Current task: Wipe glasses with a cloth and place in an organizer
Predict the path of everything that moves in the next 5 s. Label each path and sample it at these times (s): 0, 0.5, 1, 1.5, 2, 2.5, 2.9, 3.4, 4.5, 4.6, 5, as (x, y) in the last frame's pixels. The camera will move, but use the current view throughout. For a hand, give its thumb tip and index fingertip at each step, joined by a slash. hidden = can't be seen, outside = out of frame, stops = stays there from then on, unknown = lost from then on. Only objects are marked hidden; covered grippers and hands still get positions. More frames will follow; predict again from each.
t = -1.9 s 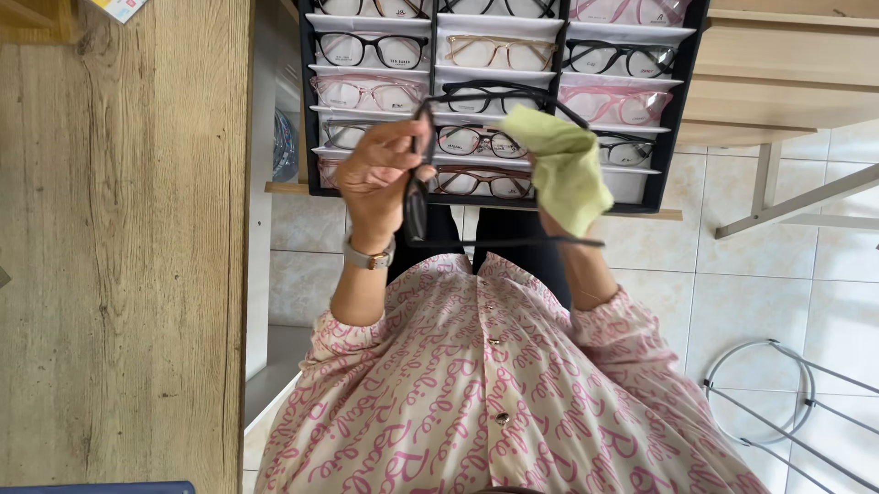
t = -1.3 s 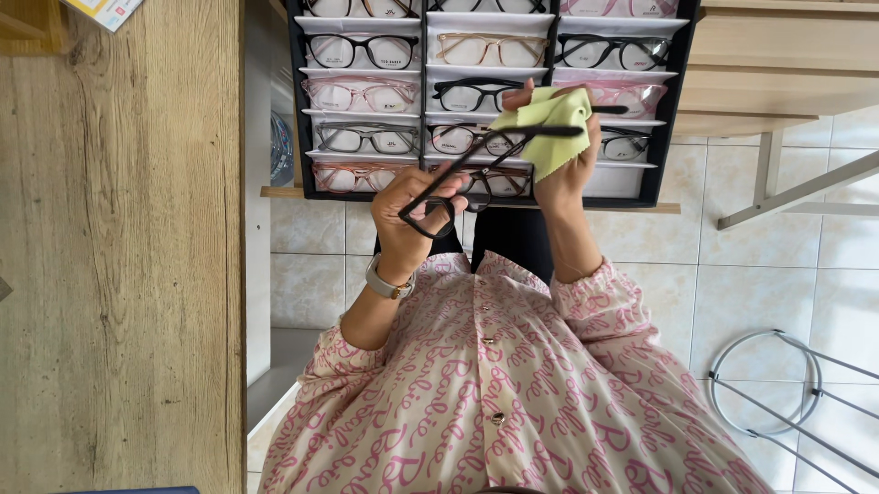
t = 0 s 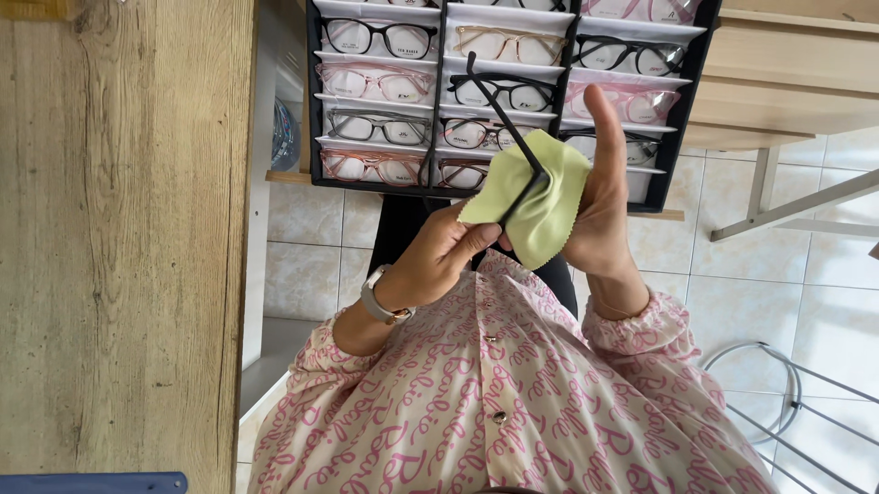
light green cleaning cloth: (536, 195) (532, 202) (528, 183) (507, 177) (504, 181) (491, 207) (516, 163) (522, 179) (496, 216) (480, 205) (476, 239)
thick black-framed glasses: (497, 220) (501, 217) (457, 147) (475, 155) (478, 155) (451, 150) (489, 168) (484, 183) (453, 171) (450, 166) (417, 157)
left hand: (495, 227)/(505, 243) (499, 215)/(516, 220) (456, 161)/(485, 161) (476, 175)/(496, 170) (477, 169)/(494, 158) (441, 160)/(464, 168) (477, 191)/(486, 205) (476, 189)/(484, 207) (454, 186)/(471, 180) (453, 182)/(469, 175) (409, 162)/(424, 152)
right hand: (505, 231)/(598, 96) (524, 204)/(572, 141) (518, 168)/(524, 126) (490, 170)/(518, 165) (478, 166)/(512, 179) (485, 203)/(516, 206) (497, 145)/(536, 89) (504, 166)/(545, 99) (468, 196)/(468, 142) (474, 190)/(464, 172) (461, 240)/(462, 234)

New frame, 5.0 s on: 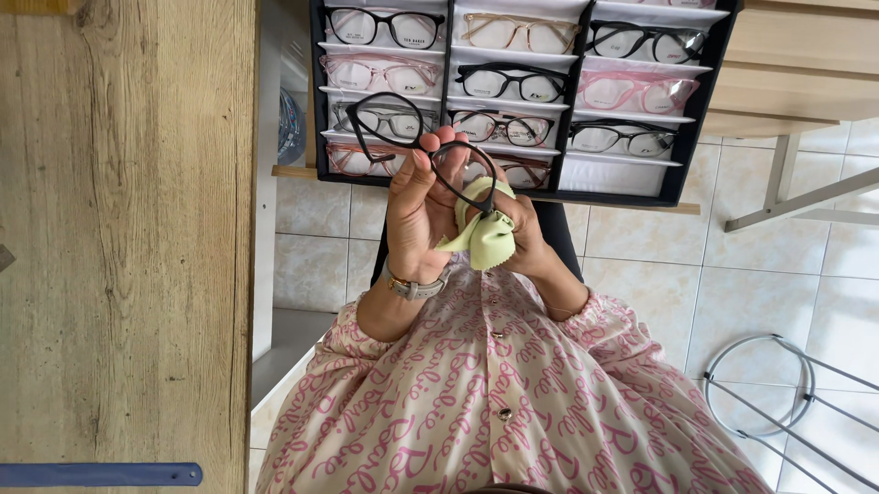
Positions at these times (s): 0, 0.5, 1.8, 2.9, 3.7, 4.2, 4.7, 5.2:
light green cleaning cloth: (486, 233) (504, 187) (542, 170) (739, 221) (709, 197) (573, 188) (517, 198) (555, 179)
thick black-framed glasses: (427, 148) (392, 139) (462, 166) (640, 179) (624, 178) stops
thin black-framed glasses: (621, 139) (621, 139) (621, 139) (621, 139) (611, 171) (484, 184) (465, 171) (478, 230)
left hand: (419, 154)/(434, 144) (386, 144)/(399, 125) (491, 168)/(496, 157) (639, 180)/(635, 187) (609, 161)/(623, 165) (494, 175)/(496, 186) (482, 175)/(476, 191) (488, 222)/(489, 220)
right hand: (472, 234)/(473, 227) (490, 193)/(493, 156) (541, 172)/(506, 161) (746, 219)/(757, 180) (724, 178)/(714, 149) (569, 158)/(564, 165) (542, 192)/(500, 125) (570, 163)/(518, 110)

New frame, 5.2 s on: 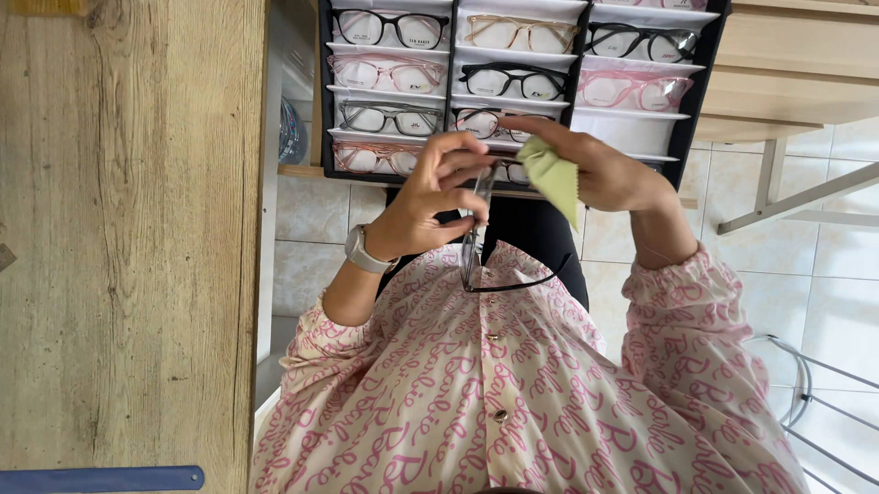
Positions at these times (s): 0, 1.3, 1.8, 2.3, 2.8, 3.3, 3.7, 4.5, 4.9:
light green cleaning cloth: (551, 176) (462, 176) (483, 250) (559, 177) (549, 165) (529, 177) (515, 200) (546, 166) (503, 200)
thin black-framed glasses: (478, 226) (476, 146) (432, 181) (373, 124) (488, 174) (496, 183) (494, 190) (491, 169) (478, 167)
left hand: (488, 218)/(489, 216) (479, 176)/(453, 180) (443, 168)/(386, 103) (379, 138)/(376, 129) (485, 195)/(471, 213) (494, 202)/(489, 208) (487, 211)/(496, 208) (482, 190)/(510, 190) (473, 179)/(497, 172)
right hand: (565, 160)/(515, 110) (461, 164)/(441, 133) (476, 241)/(480, 227) (566, 169)/(546, 124) (537, 123)/(544, 70) (507, 162)/(563, 89) (490, 194)/(553, 121) (564, 151)/(569, 109) (483, 188)/(502, 128)

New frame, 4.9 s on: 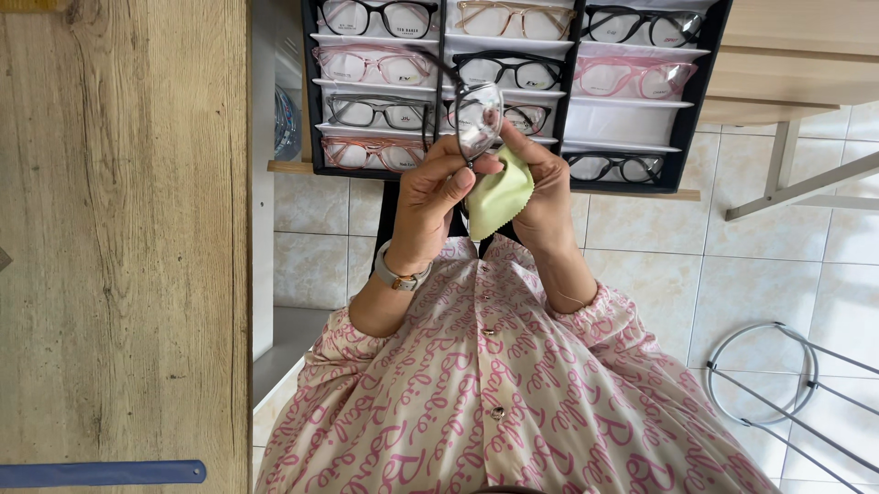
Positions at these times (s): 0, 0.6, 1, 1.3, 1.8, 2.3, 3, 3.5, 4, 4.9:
light green cleaning cloth: (500, 192) (475, 192) (490, 189) (485, 195) (526, 140) (488, 169) (569, 141) (618, 186) (678, 205) (654, 193)
thin black-framed glasses: (474, 158) (445, 146) (456, 153) (450, 146) (460, 152) (481, 155) (476, 181) (511, 150) (620, 119) (621, 124)
left hand: (468, 172)/(492, 163) (441, 155)/(461, 137) (470, 176)/(482, 155) (443, 159)/(458, 153) (446, 174)/(470, 190) (457, 181)/(473, 204) (478, 187)/(474, 198) (507, 165)/(497, 167) (616, 125)/(606, 123) (613, 77)/(617, 81)
right hand: (479, 179)/(499, 116) (451, 202)/(478, 123) (490, 166)/(495, 131) (471, 188)/(494, 130) (552, 131)/(539, 85) (509, 143)/(470, 155) (589, 130)/(565, 86) (652, 193)/(629, 147) (719, 214)/(728, 169) (667, 171)/(684, 139)

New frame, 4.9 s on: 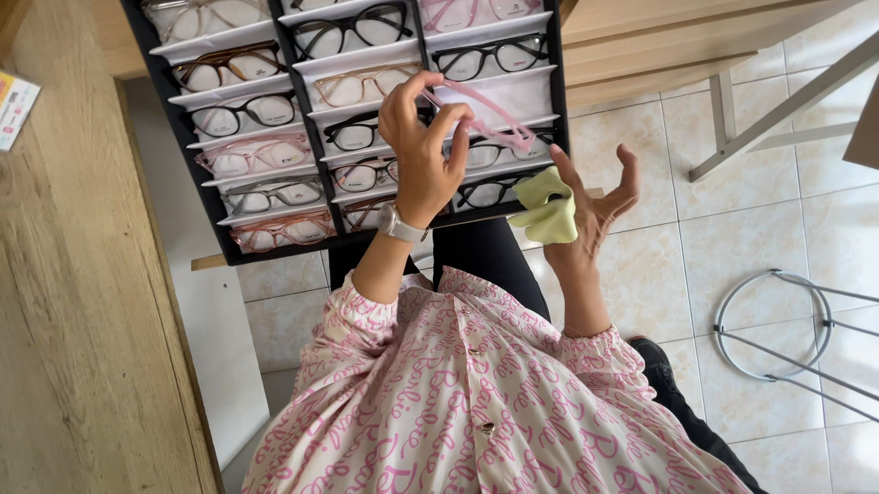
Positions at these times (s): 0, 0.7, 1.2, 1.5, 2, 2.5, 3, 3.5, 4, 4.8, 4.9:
light green cleaning cloth: (545, 207) (424, 229) (468, 197) (386, 247) (394, 242) (488, 186) (375, 204) (363, 246) (440, 214) (380, 211) (387, 203)
pink-framed glasses: (478, 121) (396, 220) (343, 219) (345, 229) (365, 287) (339, 280) (362, 238) (327, 223) (268, 250) (366, 244) (371, 239)
left hand: (462, 118)/(468, 119) (394, 218)/(395, 221) (337, 218)/(299, 218) (357, 229)/(311, 236) (370, 272)/(357, 274) (328, 297)/(242, 278) (376, 269)/(356, 215) (341, 234)/(272, 245) (252, 254)/(147, 236) (369, 266)/(372, 254) (368, 262)/(377, 255)
right hand: (553, 183)/(554, 152) (413, 211)/(412, 214) (477, 179)/(468, 181) (386, 235)/(372, 214) (391, 222)/(331, 192) (481, 163)/(458, 158) (365, 201)/(349, 184) (387, 255)/(364, 230) (450, 200)/(442, 198) (373, 216)/(420, 145) (385, 200)/(423, 138)

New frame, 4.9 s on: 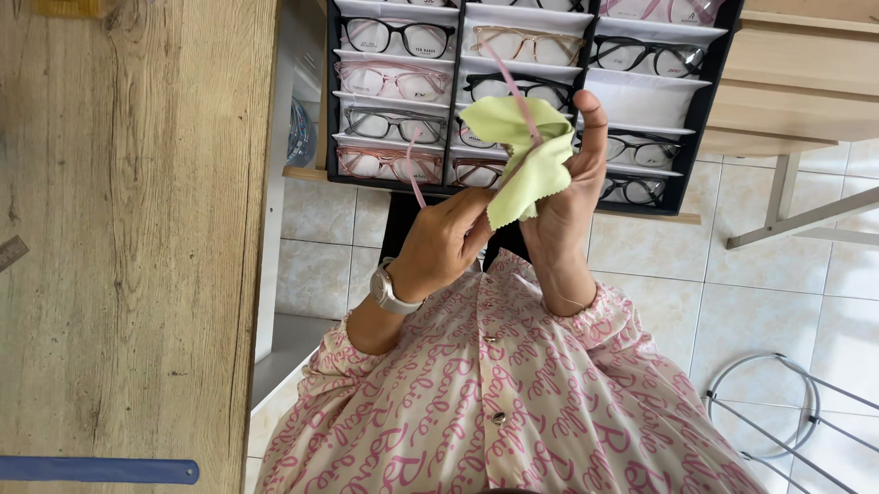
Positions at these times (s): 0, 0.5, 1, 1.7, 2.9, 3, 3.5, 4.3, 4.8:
light green cleaning cloth: (525, 156) (536, 161) (546, 179) (513, 196) (506, 208) (508, 223) (485, 236) (515, 192) (559, 182)
pink-framed glasses: (501, 185) (511, 198) (523, 205) (470, 170) (478, 174) (487, 177) (445, 167) (477, 200) (483, 212)
left hand: (495, 206)/(506, 201) (507, 212)/(507, 216) (524, 222)/(522, 223) (474, 183)/(498, 168) (486, 194)/(506, 170) (494, 204)/(522, 181) (443, 176)/(461, 161) (462, 215)/(476, 237) (478, 220)/(473, 237)
right hand: (529, 152)/(583, 103) (535, 159)/(562, 126) (553, 160)/(566, 129) (505, 185)/(514, 157) (488, 204)/(519, 142) (497, 192)/(516, 149) (493, 229)/(518, 183) (524, 165)/(519, 115) (602, 144)/(580, 134)

